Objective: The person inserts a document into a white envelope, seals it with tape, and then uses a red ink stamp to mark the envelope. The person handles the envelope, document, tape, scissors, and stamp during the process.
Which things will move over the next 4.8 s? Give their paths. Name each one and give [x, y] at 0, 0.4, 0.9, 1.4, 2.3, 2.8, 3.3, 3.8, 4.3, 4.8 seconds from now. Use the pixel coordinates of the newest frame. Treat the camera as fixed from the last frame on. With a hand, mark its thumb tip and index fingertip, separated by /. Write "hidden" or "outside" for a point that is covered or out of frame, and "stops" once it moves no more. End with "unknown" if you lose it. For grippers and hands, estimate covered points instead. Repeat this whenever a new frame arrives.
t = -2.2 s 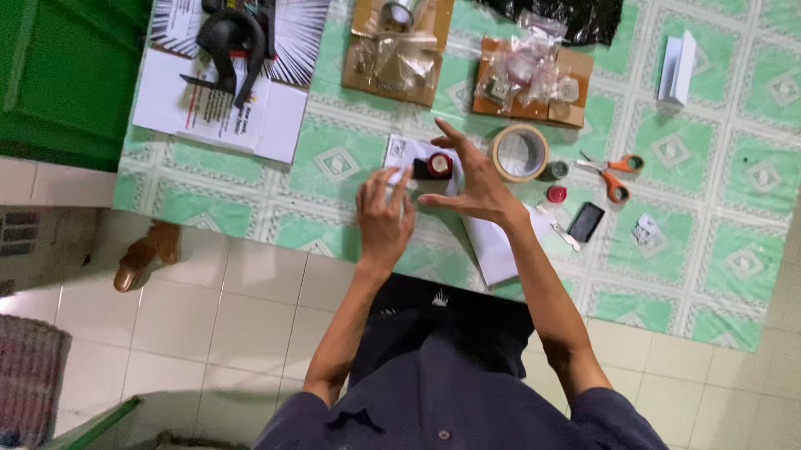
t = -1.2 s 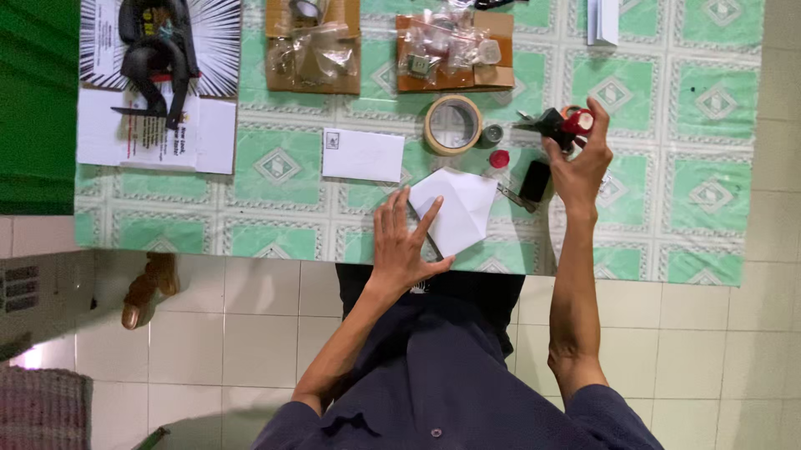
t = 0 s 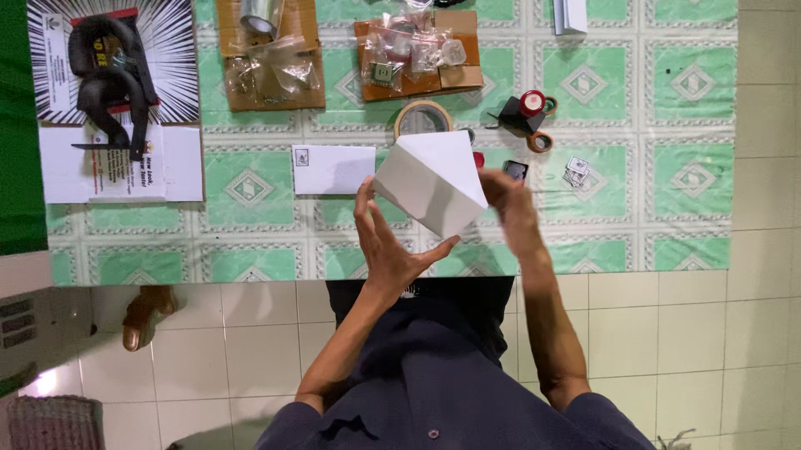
white envelope with printed lining: [431, 183] [449, 207] [447, 196] [434, 195] [445, 226] [447, 209] [441, 203] [433, 191] [431, 203] [427, 194]
folded white paper: [569, 16] [569, 16] [569, 16] [569, 16] outside outside outside outside [486, 131] [508, 130]
left hand: [455, 240]/[371, 203] [408, 215]/[414, 204] [402, 217]/[363, 170] [392, 208]/[425, 203] [404, 202]/[412, 196] [418, 186]/[419, 177] [408, 183]/[408, 172] [402, 180]/[402, 166] [404, 186]/[402, 172] [391, 185]/[392, 165]
right hand: [511, 174]/[478, 177] [467, 213]/[466, 192] [470, 197]/[469, 187] [432, 220]/[431, 190] [530, 13]/outside outside outside [586, 28]/[608, 14] [507, 120]/[512, 107] [506, 134]/[521, 102]

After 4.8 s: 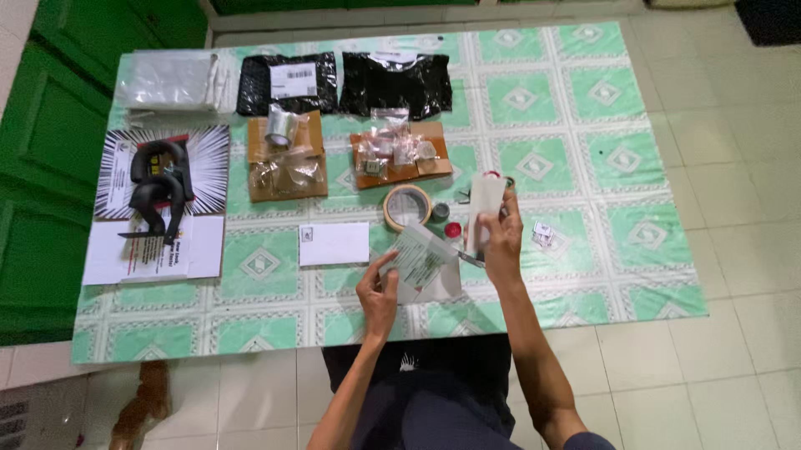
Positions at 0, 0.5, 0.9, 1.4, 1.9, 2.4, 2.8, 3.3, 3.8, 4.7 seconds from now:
folded white paper: [484, 212] [446, 213] [435, 221] [421, 234] [427, 252] [415, 258] [397, 263] [400, 262] [399, 267] hidden
left hand: [396, 271]/[396, 254] [402, 259]/[399, 239] [407, 255]/[402, 232] [407, 256]/[400, 231] [411, 261]/[404, 226] [404, 257]/[383, 218] [396, 266]/[409, 262] [402, 268]/[416, 273] [383, 268]/[407, 265] [392, 268]/[416, 268]
right hand: [483, 214]/[490, 191] [449, 228]/[457, 207] [440, 233]/[450, 224] [442, 247]/[448, 238] [443, 267]/[446, 257] [434, 273]/[436, 259] [435, 257]/[433, 252] [439, 260]/[433, 252] [431, 258]/[435, 257] [429, 267]/[432, 267]

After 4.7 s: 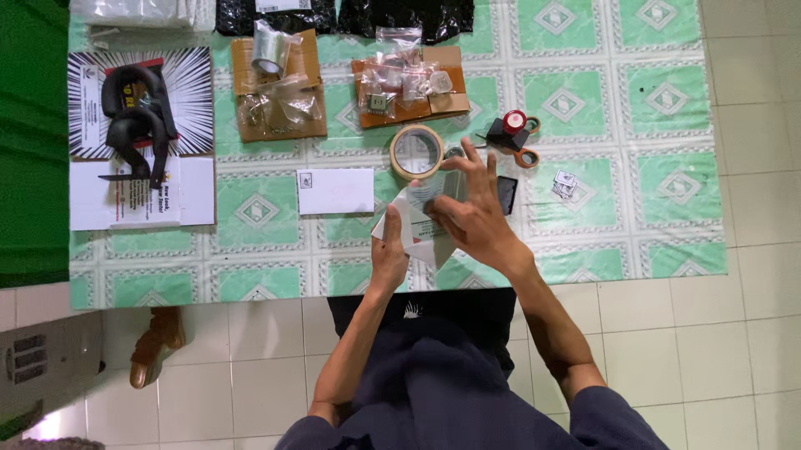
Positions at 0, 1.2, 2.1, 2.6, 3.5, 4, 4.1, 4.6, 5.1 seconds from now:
white envelope with printed lining: [422, 217] [422, 232] [430, 229] [433, 223] [428, 231] [431, 246] [433, 243] stops
left hand: [391, 210]/[417, 209] [401, 216]/[400, 201] [410, 220]/[405, 201] [411, 220]/[418, 204] [404, 219]/[413, 204] [417, 233]/[421, 216] [418, 230]/[422, 218] [416, 228]/[415, 209] [416, 229]/[415, 202]
right hand: [433, 211]/[436, 211] [451, 167]/[456, 150] [456, 179]/[475, 145] [450, 192]/[462, 177] [452, 209]/[420, 188] [439, 204]/[447, 172] [446, 193]/[453, 166] [452, 170]/[454, 153] [447, 222]/[422, 203]

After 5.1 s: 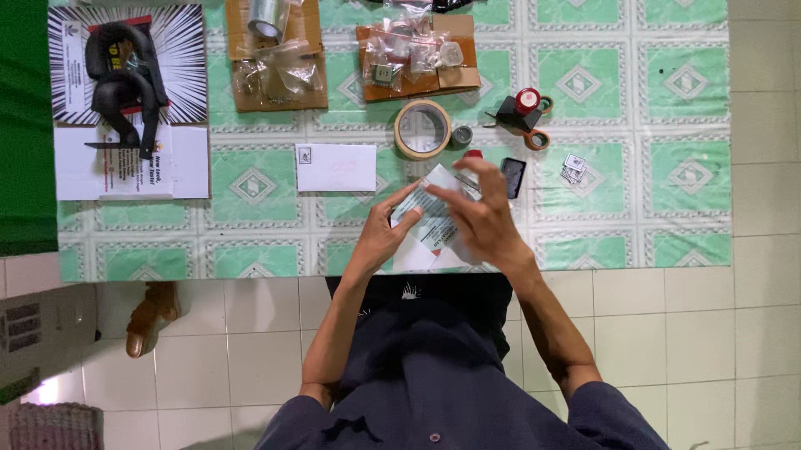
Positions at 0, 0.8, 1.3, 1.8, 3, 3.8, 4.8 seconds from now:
left hand: [422, 212]/[422, 183] [421, 214]/[420, 184] [420, 216]/[420, 185] [420, 215]/[423, 183] [412, 214]/[413, 182] [408, 211]/[409, 180] [401, 208]/[397, 179]
right hand: [455, 208]/[431, 187] [471, 176]/[457, 155] [469, 156]/[466, 136] [462, 197]/[443, 177] [470, 149]/[470, 127] [458, 196]/[448, 178] [468, 215]/[458, 194]

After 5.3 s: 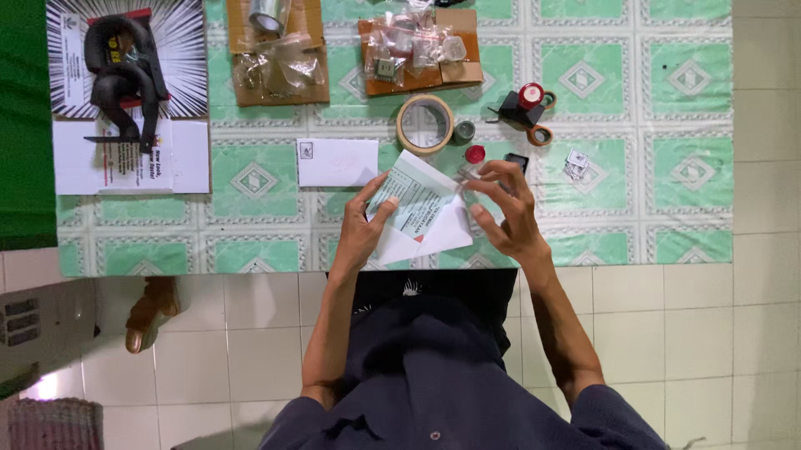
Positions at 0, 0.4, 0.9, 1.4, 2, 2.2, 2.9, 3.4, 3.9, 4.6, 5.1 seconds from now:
white envelope with printed lining: [418, 211] [418, 212] [419, 213] [424, 216] [428, 224] [428, 222] [425, 211] [426, 187] [388, 179] [395, 179] [401, 175]
left hand: [396, 199]/[392, 171] [396, 201]/[392, 173] [395, 202]/[394, 173] [403, 205]/[402, 176] [413, 210]/[411, 182] [411, 212]/[411, 185] [407, 199]/[401, 171] [409, 218]/[425, 205] [410, 200]/[431, 187] [412, 198]/[437, 184] [419, 195]/[444, 181]
right hand: [474, 204]/[468, 184] [467, 209]/[461, 190] [480, 196]/[468, 174] [467, 194]/[452, 183] [462, 190]/[442, 181] [474, 190]/[452, 171] [466, 194]/[477, 160] [465, 188]/[490, 167] [471, 156]/[480, 145] [465, 143]/[469, 131] [465, 141]/[469, 129]

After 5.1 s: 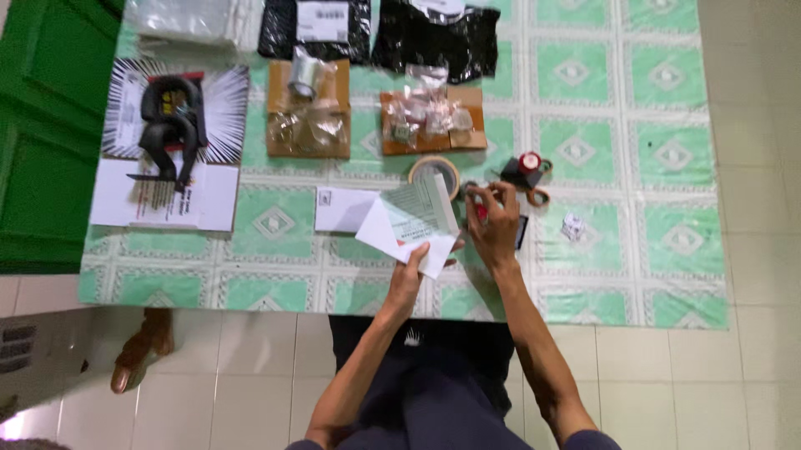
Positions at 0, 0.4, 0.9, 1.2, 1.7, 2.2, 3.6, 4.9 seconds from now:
white envelope with printed lining: [411, 226] [401, 207] [403, 213] [405, 218] [414, 225] [436, 238] [438, 221] [444, 231]
left hand: [426, 245]/[449, 234] [421, 226]/[435, 209] [421, 234]/[428, 221] [421, 242]/[432, 227] [425, 250]/[433, 234] [425, 256]/[425, 246] [436, 236]/[438, 225] [421, 229]/[431, 237]
right hand: [469, 200]/[472, 191] [478, 208]/[486, 196] [473, 225]/[460, 201] [472, 228]/[455, 205] [481, 218]/[464, 197] [489, 207]/[499, 178] [452, 234]/[503, 191] [451, 218]/[499, 184]

